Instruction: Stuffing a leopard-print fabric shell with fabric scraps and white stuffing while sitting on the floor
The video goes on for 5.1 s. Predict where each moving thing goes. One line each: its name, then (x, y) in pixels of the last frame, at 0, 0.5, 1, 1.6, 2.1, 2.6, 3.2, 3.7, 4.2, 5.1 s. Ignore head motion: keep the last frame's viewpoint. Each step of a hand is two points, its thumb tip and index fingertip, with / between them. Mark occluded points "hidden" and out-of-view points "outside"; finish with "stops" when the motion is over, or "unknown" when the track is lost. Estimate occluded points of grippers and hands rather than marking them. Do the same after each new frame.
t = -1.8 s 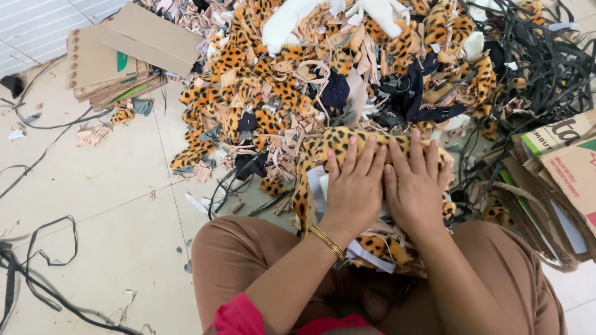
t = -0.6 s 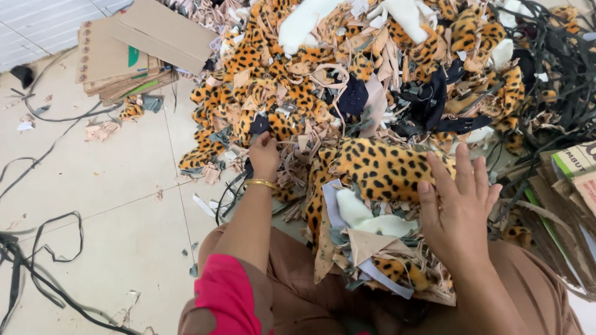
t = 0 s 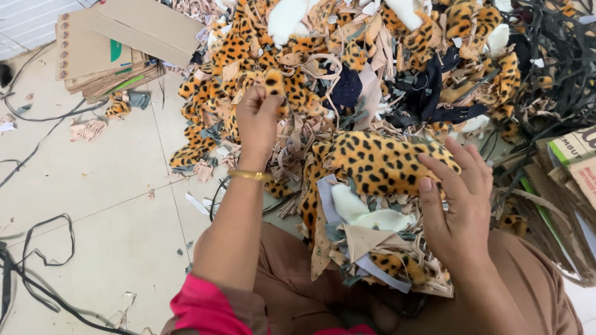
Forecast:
small leopard-print fabric scrap: (273, 87) (392, 189) (461, 221) (458, 216) (512, 231) (461, 225) (452, 224) (442, 214) (438, 215) (432, 216)
left hand: (278, 101)/(274, 108) (371, 182)/(371, 170) (434, 228)/(449, 210) (428, 227)/(436, 201) (555, 324)/(519, 182) (453, 239)/(468, 199) (428, 222)/(439, 216) (438, 218)/(451, 183) (430, 216)/(436, 178) (290, 101)/(292, 88)
right hand: (426, 181)/(424, 159) (412, 214)/(413, 181) (476, 231)/(467, 208) (479, 220)/(477, 198) (535, 247)/(567, 207) (485, 224)/(485, 196) (464, 239)/(460, 219) (451, 208)/(454, 181) (435, 205)/(445, 171) (466, 204)/(467, 179)

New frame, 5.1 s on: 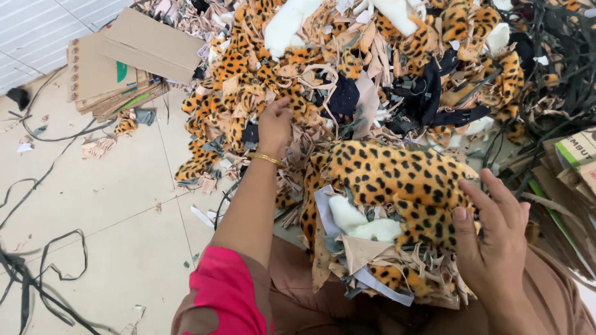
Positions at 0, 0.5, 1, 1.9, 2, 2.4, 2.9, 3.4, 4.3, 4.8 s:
wide leopard-print fabric strip: (296, 100) (288, 96) (361, 223) (398, 257) (397, 266) (392, 306) (388, 287) (390, 288) (330, 334) outside
left hand: (287, 112)/(289, 98) (285, 91)/(282, 89) (336, 204)/(330, 199) (327, 226)/(328, 213) (330, 242)/(327, 229) (320, 303)/(334, 288) (314, 274)/(334, 263) (319, 284)/(329, 265) outside/(295, 298) outside/(285, 309)
right hand: (462, 210)/(462, 185) (462, 210)/(458, 192) (454, 212)/(406, 206) (451, 261)/(443, 236) (460, 270)/(453, 249) (454, 318)/(438, 295) (444, 290)/(433, 280) (466, 295)/(460, 282) (430, 328)/(411, 318) outside/(373, 304)

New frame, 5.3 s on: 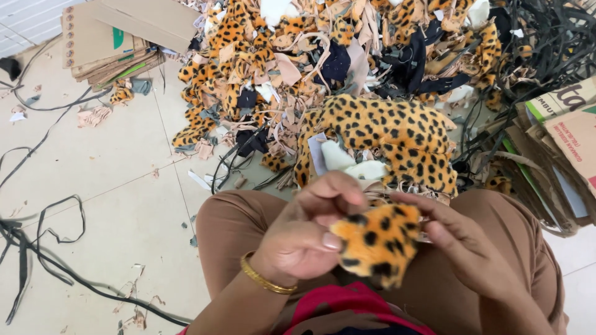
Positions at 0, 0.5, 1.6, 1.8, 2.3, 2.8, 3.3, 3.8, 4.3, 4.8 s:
wide leopard-print fabric strip: (380, 242) (383, 227) (384, 218) (392, 220) (380, 216) (364, 216) stops
tapered leopard-print fabric strip: hidden hidden hidden hidden hidden (227, 82) (227, 82) (216, 83) (213, 81) (249, 78)
left hand: (337, 244)/(353, 207) (316, 218)/(327, 195) (330, 206)/(332, 198) (376, 222)/(380, 207) (373, 190)/(373, 154) (247, 105)/(232, 96) (245, 110)/(244, 99) (261, 110)/(273, 98) (214, 106)/(211, 100) (237, 83)/(241, 77)
right hand: (429, 227)/(398, 197) (444, 230)/(434, 206) (442, 212)/(439, 206) (406, 213)/(403, 198) (385, 192)/(384, 160) (406, 172)/(409, 149) (270, 89)/(264, 80) (241, 72)/(230, 74) (237, 78)/(228, 75) (251, 70)/(243, 69)

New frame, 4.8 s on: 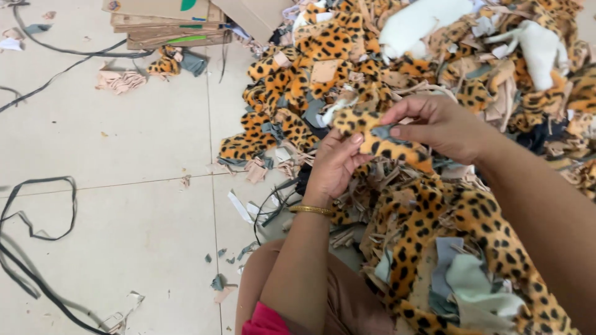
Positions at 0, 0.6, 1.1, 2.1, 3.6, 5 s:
tapered leopard-print fabric strip: (380, 138) (384, 142) (569, 328) outside hidden hidden
bunch of leopard-print scraps: hidden hidden hidden (286, 93) (286, 93) (261, 99)
left hand: (362, 138)/(362, 128) (360, 135)/(356, 127) (508, 315)/(506, 301) (463, 317)/(463, 317) (341, 135)/(330, 127) (342, 134)/(323, 126)
right hand: (394, 134)/(381, 128) (415, 174)/(406, 162) outside outside (337, 111)/(331, 88) (242, 123)/(237, 77)

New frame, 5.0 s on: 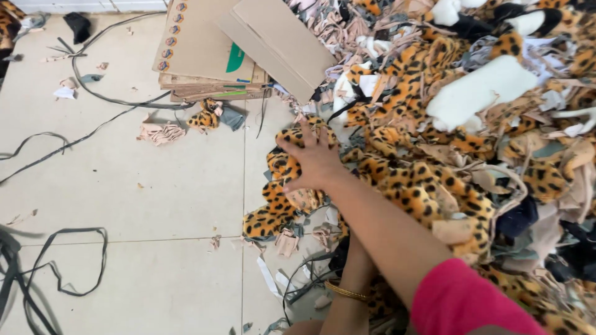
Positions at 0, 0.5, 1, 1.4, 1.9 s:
bunch of leopard-print scraps: (303, 167) (379, 211) (449, 241) (432, 227) (427, 225)
rounded leopard-print fabric scrap: hidden hidden (499, 264) (468, 257) (517, 272)
left hand: (393, 220)/(368, 201) (405, 238)/(390, 212) (471, 281)/(423, 210) (430, 236)/(410, 204) (423, 241)/(459, 230)
right hand: (282, 193)/(279, 142) (397, 215)/(377, 195) (528, 250)/(515, 230) (472, 250)/(492, 260) (562, 270)/(521, 241)

